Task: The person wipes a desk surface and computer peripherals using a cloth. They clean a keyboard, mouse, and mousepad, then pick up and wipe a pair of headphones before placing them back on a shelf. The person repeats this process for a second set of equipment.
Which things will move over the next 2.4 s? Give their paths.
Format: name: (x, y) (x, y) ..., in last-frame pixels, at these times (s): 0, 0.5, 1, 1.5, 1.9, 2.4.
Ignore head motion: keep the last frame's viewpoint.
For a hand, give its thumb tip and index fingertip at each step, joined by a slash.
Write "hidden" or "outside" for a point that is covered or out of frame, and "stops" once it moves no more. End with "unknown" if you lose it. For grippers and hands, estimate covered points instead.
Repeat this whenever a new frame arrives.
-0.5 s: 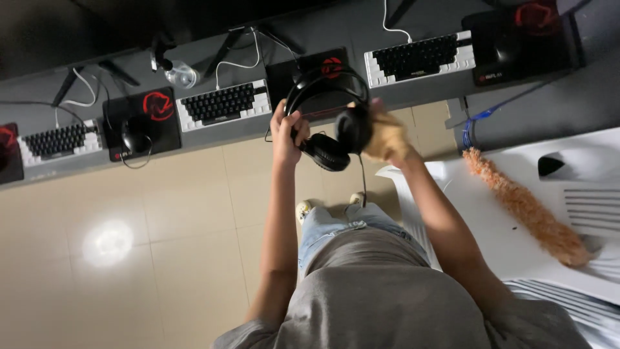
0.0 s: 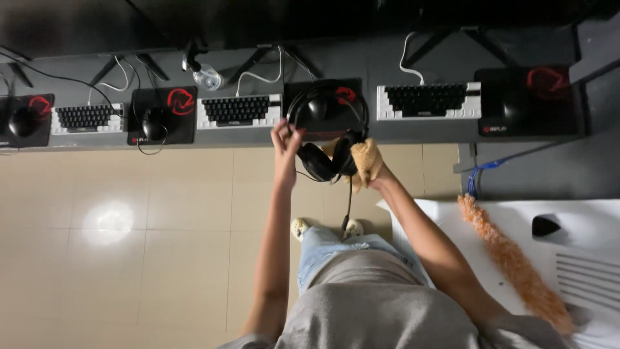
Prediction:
black over-ear headphones: (328, 134) (309, 66) outside outside outside outside
tan cleaning cloth: (365, 162) (357, 119) outside outside outside outside
left hand: (297, 135)/(287, 122) (302, 115)/(275, 93) outside outside outside outside
right hand: (358, 157)/(348, 150) (345, 107)/(364, 69) outside outside outside outside

